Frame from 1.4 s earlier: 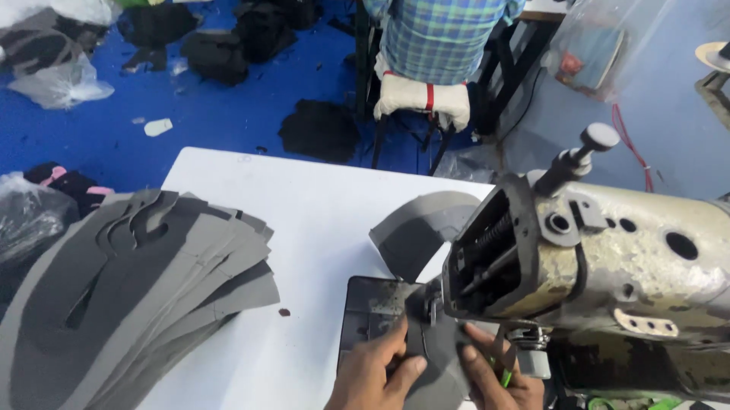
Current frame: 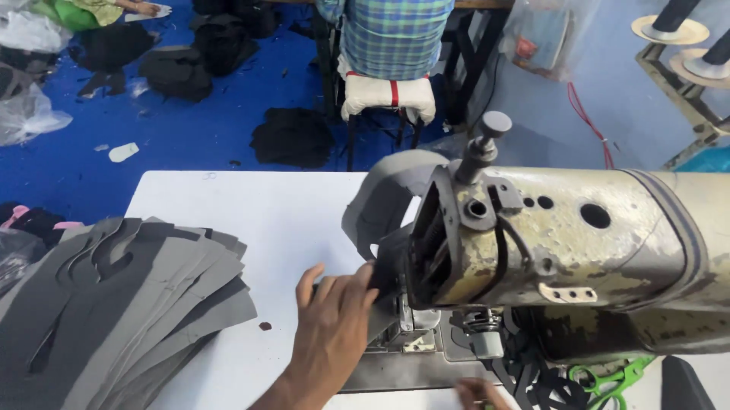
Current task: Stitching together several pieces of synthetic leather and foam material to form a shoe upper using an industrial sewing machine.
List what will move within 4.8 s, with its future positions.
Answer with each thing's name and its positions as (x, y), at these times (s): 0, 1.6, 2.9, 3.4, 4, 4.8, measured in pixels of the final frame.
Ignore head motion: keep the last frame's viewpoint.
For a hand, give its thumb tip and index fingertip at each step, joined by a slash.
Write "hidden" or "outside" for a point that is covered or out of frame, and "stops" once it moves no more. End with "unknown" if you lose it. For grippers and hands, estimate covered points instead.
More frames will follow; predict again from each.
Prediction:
grey and black shoe upper: (386, 233) (358, 313) stops
grey and black shoe upper: (68, 313) (68, 313) (74, 361) (264, 379) (450, 396) (445, 409)
left hand: (371, 297)/(368, 266) outside/(456, 393) (61, 348)/(18, 340) unknown
right hand: (481, 393)/(483, 387) outside/(505, 406) unknown

